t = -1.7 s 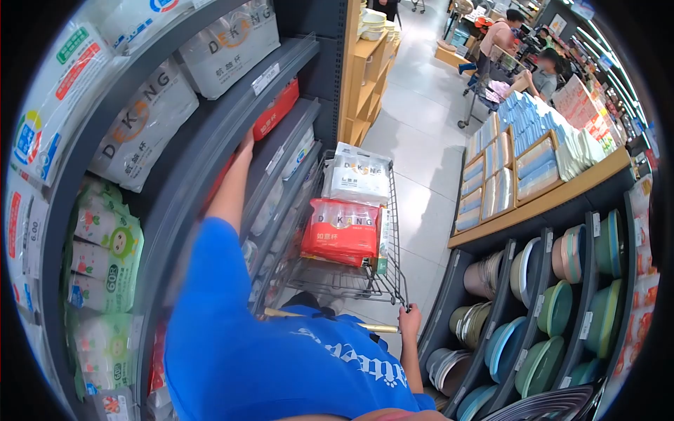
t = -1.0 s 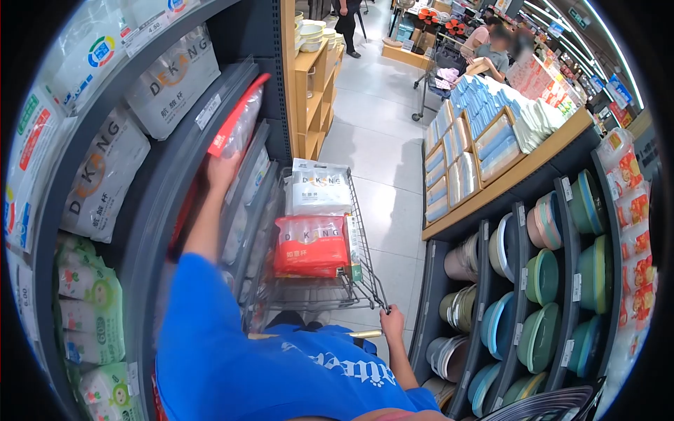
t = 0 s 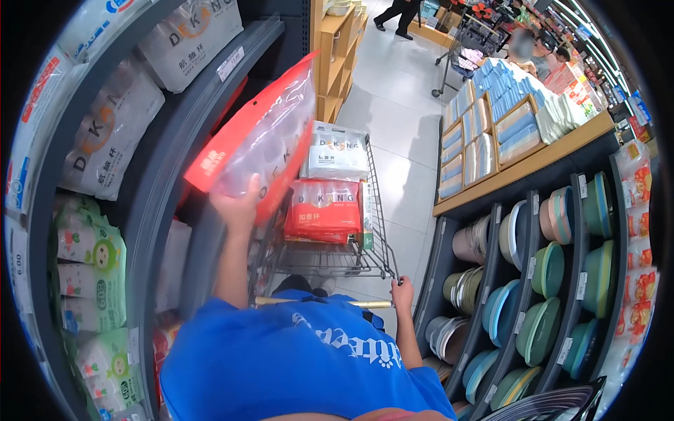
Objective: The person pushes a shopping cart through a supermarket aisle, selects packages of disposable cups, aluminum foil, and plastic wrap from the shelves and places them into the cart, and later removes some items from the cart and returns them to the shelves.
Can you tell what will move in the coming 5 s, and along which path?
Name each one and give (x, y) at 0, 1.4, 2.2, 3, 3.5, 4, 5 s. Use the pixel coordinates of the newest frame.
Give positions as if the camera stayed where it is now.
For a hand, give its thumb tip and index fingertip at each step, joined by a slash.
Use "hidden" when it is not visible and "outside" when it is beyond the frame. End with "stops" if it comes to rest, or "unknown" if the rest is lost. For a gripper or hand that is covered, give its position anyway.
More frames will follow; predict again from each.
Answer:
wire shopping cart: (331, 229) (334, 223) (329, 225) (317, 241) (302, 258) (296, 282) (288, 352)
red Dekang cup package: (261, 142) (317, 209) stops
left hand: (252, 176)/(230, 164) (322, 258)/(317, 255) (262, 262)/(259, 265) (257, 283)/(259, 268) (245, 304)/(246, 291) (239, 322)/(238, 318) (224, 371)/(224, 368)
right hand: (394, 281)/(400, 279) (391, 282)/(398, 279) (389, 284)/(396, 281) (385, 304)/(397, 297) (367, 323)/(386, 314) (348, 348)/(366, 343) (334, 405)/(346, 394)

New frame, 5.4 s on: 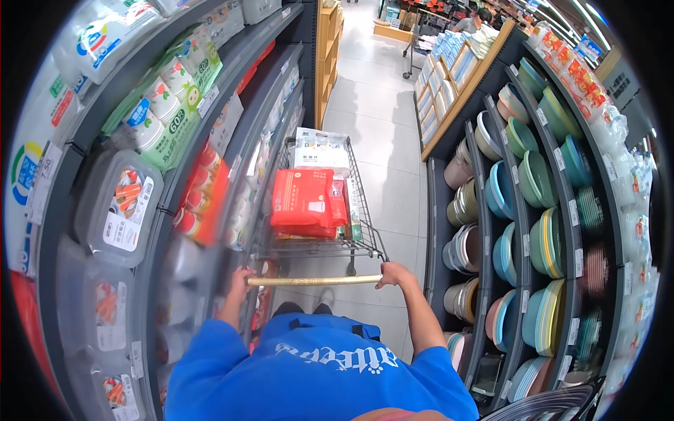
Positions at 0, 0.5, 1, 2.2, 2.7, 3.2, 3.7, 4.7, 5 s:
wire shopping cart: (318, 216) (308, 248) (297, 284) (292, 364) (286, 394) outside outside stops
left hand: (248, 272)/(248, 265) (248, 302)/(247, 297) (241, 335)/(241, 327) (239, 407)/(239, 402) outside outside outside outside outside
right hand: (378, 289)/(385, 276) (385, 317)/(390, 304) (380, 346)/(383, 336) (364, 414)/(367, 406) outside outside outside outside outside

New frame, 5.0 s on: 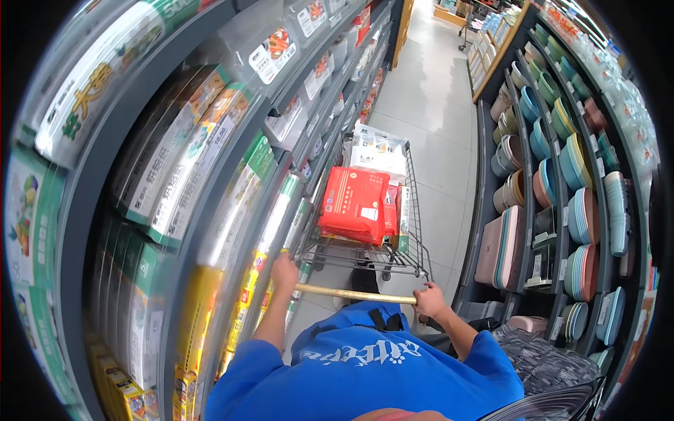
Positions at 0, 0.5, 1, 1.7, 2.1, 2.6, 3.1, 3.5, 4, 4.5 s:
wire shopping cart: (362, 219) (375, 189) (381, 175) (396, 153) (389, 143) (391, 130) (396, 102) (402, 86) (407, 72) (412, 61)
left hand: (291, 261)/(288, 258) (303, 228)/(301, 226) (316, 217)/(312, 206) (331, 190)/(324, 178) (321, 177)/(319, 165) (333, 161)/(329, 151) (350, 132)/(342, 122) (361, 110)/(353, 102) (370, 90)/(363, 84) (376, 76)/(370, 70)
right hand: (416, 304)/(419, 300) (425, 269)/(426, 266) (430, 261)/(430, 257) (439, 224)/(439, 223) (429, 210)/(431, 209) (435, 200)/(433, 198) (434, 157)/(433, 156) (447, 134)/(447, 136) (450, 111)/(449, 113) (448, 92)/(448, 93)

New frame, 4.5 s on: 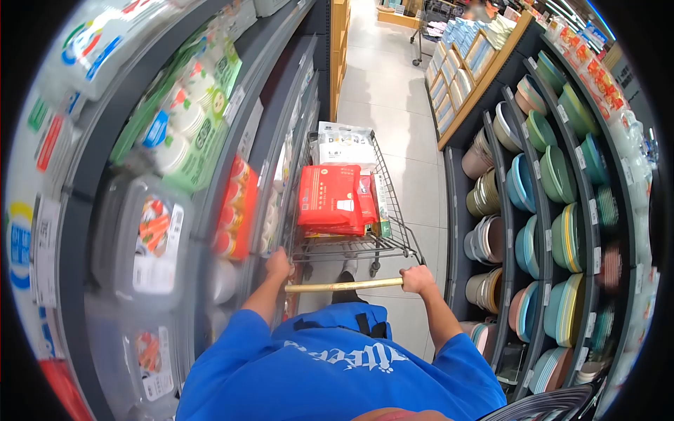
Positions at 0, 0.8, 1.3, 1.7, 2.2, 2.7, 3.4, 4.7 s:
wire shopping cart: (345, 213) (353, 147) (355, 119) (357, 98) (356, 100) (361, 103) (367, 97) (406, 90)
white Dekang cup package: hidden (268, 3) (268, 3) (268, 3) (268, 3) (268, 3) outside (392, 58)
left hand: (292, 266)/(281, 254) (302, 200)/(292, 189) (310, 169)/(300, 159) (317, 143)/(309, 134) (311, 142)/(309, 137) (325, 104)/(312, 96) outside (375, 36)/(370, 38)
right hand: (406, 282)/(405, 278) (408, 207)/(407, 206) (411, 174)/(410, 175) (416, 151)/(415, 152) (416, 155)/(416, 155) (417, 155)/(414, 156) (420, 151)/(415, 152) (429, 65)/(412, 65)

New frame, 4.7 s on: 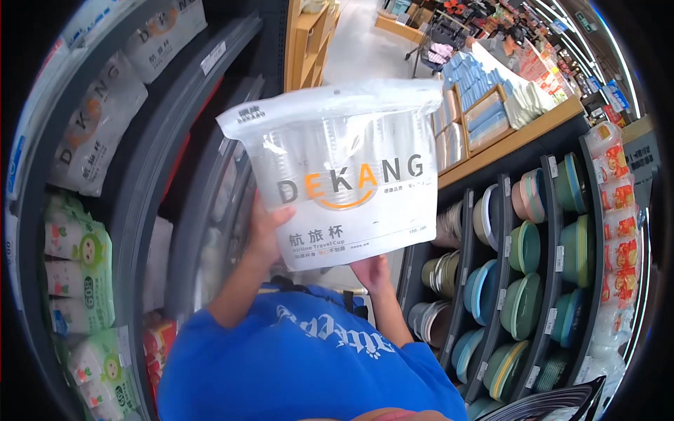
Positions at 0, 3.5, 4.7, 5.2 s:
white Dekang cup package: (342, 174) (266, 205) (264, 208) (260, 210)
right hand: (383, 258)/(363, 221) (331, 267)/(337, 255) (294, 293)/(289, 281) (276, 307)/(261, 296)

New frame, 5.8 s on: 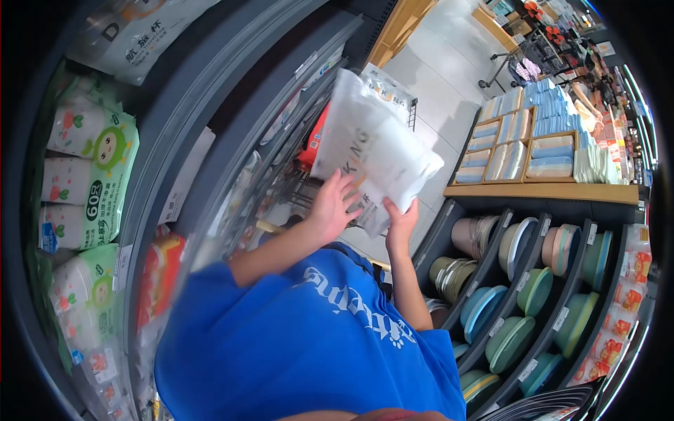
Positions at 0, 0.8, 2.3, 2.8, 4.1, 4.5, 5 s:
wire shopping cart: (332, 174) (332, 174) (334, 199) (329, 253) (244, 311) (233, 334) (239, 362)
white Dekang cup package: (371, 151) (363, 170) (353, 200) stops
left hand: (337, 170)/(354, 177) (322, 157)/(330, 158) (306, 229)/(289, 225) (295, 258)/(277, 253) (248, 307)/(243, 296) (228, 310)/(228, 301) (210, 317)/(207, 313)
right hand: (386, 200)/(401, 186) (379, 202)/(364, 197) (352, 290)/(363, 286) (349, 308)/(350, 306) (306, 351)/(308, 348) (292, 357)/(295, 354) (278, 369)/(281, 366)

